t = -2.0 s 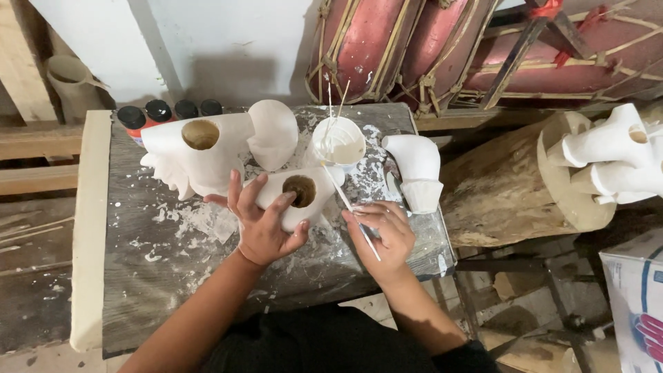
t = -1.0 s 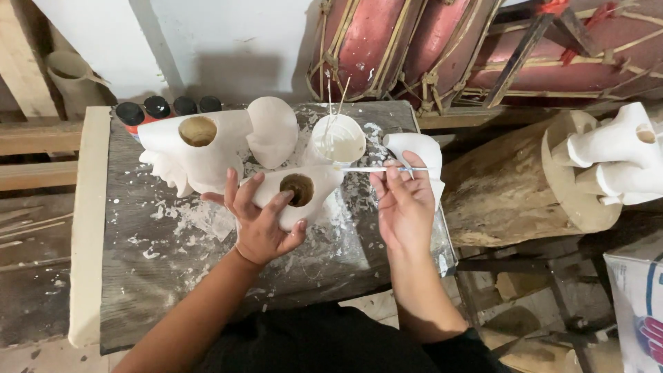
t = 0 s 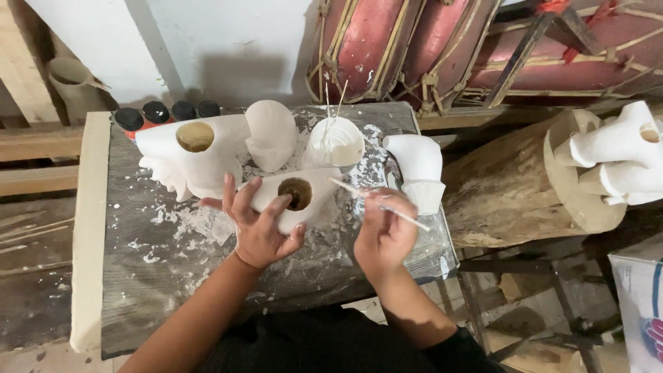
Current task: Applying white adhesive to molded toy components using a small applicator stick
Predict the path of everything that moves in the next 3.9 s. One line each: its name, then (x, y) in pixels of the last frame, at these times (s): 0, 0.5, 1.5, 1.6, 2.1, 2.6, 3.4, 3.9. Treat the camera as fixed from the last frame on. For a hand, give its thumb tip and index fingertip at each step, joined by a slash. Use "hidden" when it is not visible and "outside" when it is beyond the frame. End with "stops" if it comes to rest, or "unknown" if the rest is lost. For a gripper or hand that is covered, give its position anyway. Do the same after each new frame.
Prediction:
thin white applicator brush: (379, 204) (393, 190) (372, 179) (385, 173) (368, 179) (364, 187) (375, 188) (393, 186)
right hand: (369, 201)/(374, 205) (381, 189)/(391, 189) (361, 178)/(367, 172) (372, 171)/(379, 164) (355, 180)/(364, 170) (351, 184)/(359, 178) (363, 186)/(372, 178) (382, 182)/(392, 172)

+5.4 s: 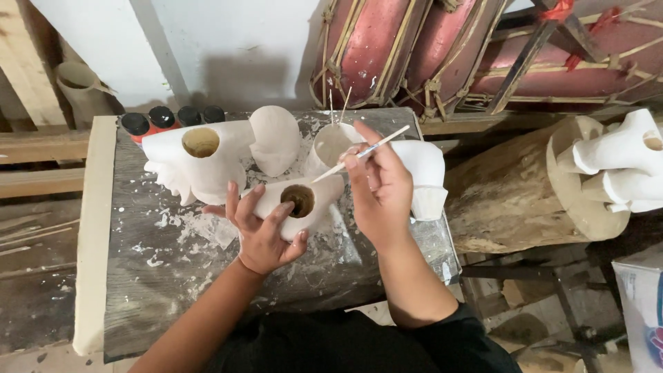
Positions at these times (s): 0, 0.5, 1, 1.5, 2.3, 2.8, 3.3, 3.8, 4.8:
thin white applicator brush: (362, 154) (354, 158) (365, 150) (383, 145) (399, 157) (390, 168) (389, 167) (396, 161) (375, 175)
right hand: (348, 159)/(355, 126) (340, 164)/(348, 132) (356, 156)/(362, 127) (376, 150)/(383, 123) (391, 159)/(400, 134) (379, 171)/(388, 144) (377, 169)/(386, 143) (387, 162)/(396, 138) (366, 175)/(373, 153)

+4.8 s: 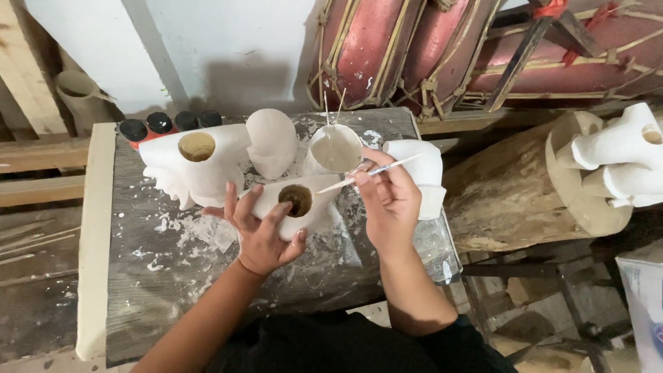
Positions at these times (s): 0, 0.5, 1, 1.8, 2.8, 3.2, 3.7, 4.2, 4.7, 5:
thin white applicator brush: (369, 174) (385, 169) (394, 170) (387, 173) (388, 179) (395, 177) (397, 183) (381, 184) (370, 183) (372, 182)
right hand: (360, 175)/(367, 152) (375, 169)/(382, 146) (384, 169)/(394, 147) (379, 171)/(386, 150) (380, 178)/(386, 157) (383, 177)/(392, 156) (387, 183)/(396, 162) (376, 184)/(383, 163) (359, 187)/(363, 167) (363, 186)/(368, 166)

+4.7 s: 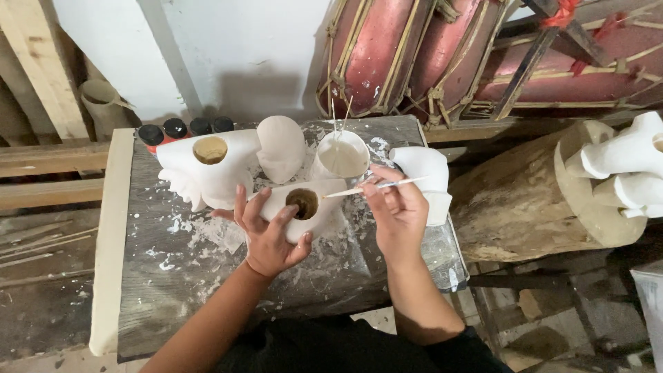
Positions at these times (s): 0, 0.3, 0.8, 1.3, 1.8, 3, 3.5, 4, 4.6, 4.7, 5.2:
thin white applicator brush: (377, 186) (379, 186) (373, 186) (387, 175) (381, 179) (361, 143) (352, 147) (354, 149) (354, 149) (352, 153) (358, 158)
left hand: (315, 235)/(297, 209) (314, 235)/(296, 209) (314, 235)/(295, 211) (314, 236)/(296, 211) (312, 236)/(296, 211) (314, 235)/(298, 209) (319, 235)/(301, 202) (311, 244)/(257, 209) (318, 245)/(262, 217) (320, 242)/(263, 214) (318, 243)/(272, 227)
right hand: (366, 190)/(371, 171) (370, 190)/(375, 171) (364, 189)/(368, 170) (380, 177)/(385, 159) (372, 179)/(380, 164) (355, 147)/(368, 121) (344, 154)/(353, 152) (344, 157)/(347, 154) (347, 157)/(351, 154) (342, 161)/(346, 158) (351, 162)/(351, 157)

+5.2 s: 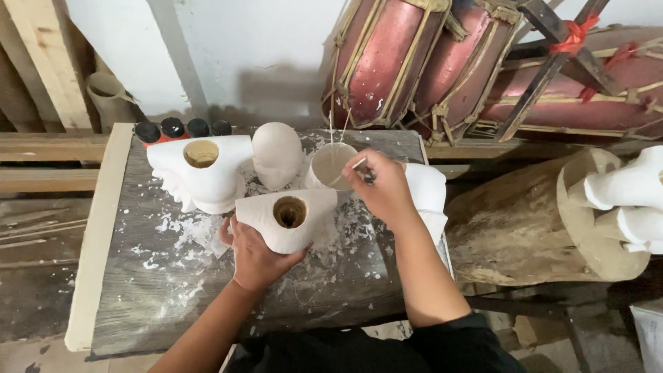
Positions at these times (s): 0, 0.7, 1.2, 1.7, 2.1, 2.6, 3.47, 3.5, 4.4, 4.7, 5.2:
thin white applicator brush: (349, 170) (367, 178) (364, 179) (370, 187) (372, 195) (405, 178) (358, 220) (358, 222) (372, 225) (361, 233) (370, 230)
left hand: (305, 252)/(259, 233) (308, 246)/(259, 216) (309, 247)/(260, 212) (308, 247)/(261, 205) (309, 246)/(262, 205) (308, 245)/(261, 205) (310, 247)/(259, 205) (310, 247)/(259, 205) (309, 247)/(261, 207) stops
right hand: (342, 173)/(343, 168) (366, 175)/(361, 176) (372, 177)/(364, 176) (379, 186)/(371, 186) (368, 195)/(361, 191) (419, 178)/(416, 172) (370, 223)/(373, 218) (369, 223)/(373, 219) (378, 229)/(382, 228) (365, 235)/(369, 235) (372, 231)/(375, 231)

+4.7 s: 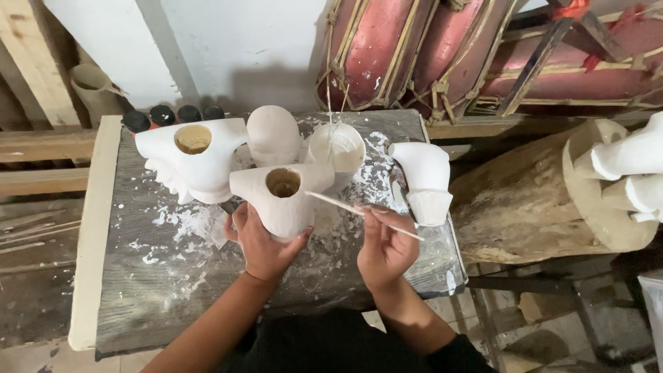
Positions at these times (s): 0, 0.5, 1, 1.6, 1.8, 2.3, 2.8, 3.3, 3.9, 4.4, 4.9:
thin white applicator brush: (365, 216) (373, 213) (381, 210) (359, 223) (379, 209) (379, 211) (372, 217) (349, 225) (359, 218) (370, 213) (353, 220)
right hand: (368, 218)/(372, 218) (375, 213)/(379, 213) (383, 211)/(387, 211) (360, 222)/(365, 224) (381, 210)/(385, 211) (383, 212)/(386, 212) (373, 217)/(376, 217) (349, 225)/(356, 226) (362, 219)/(365, 220) (374, 214)/(378, 214) (355, 220)/(359, 220)

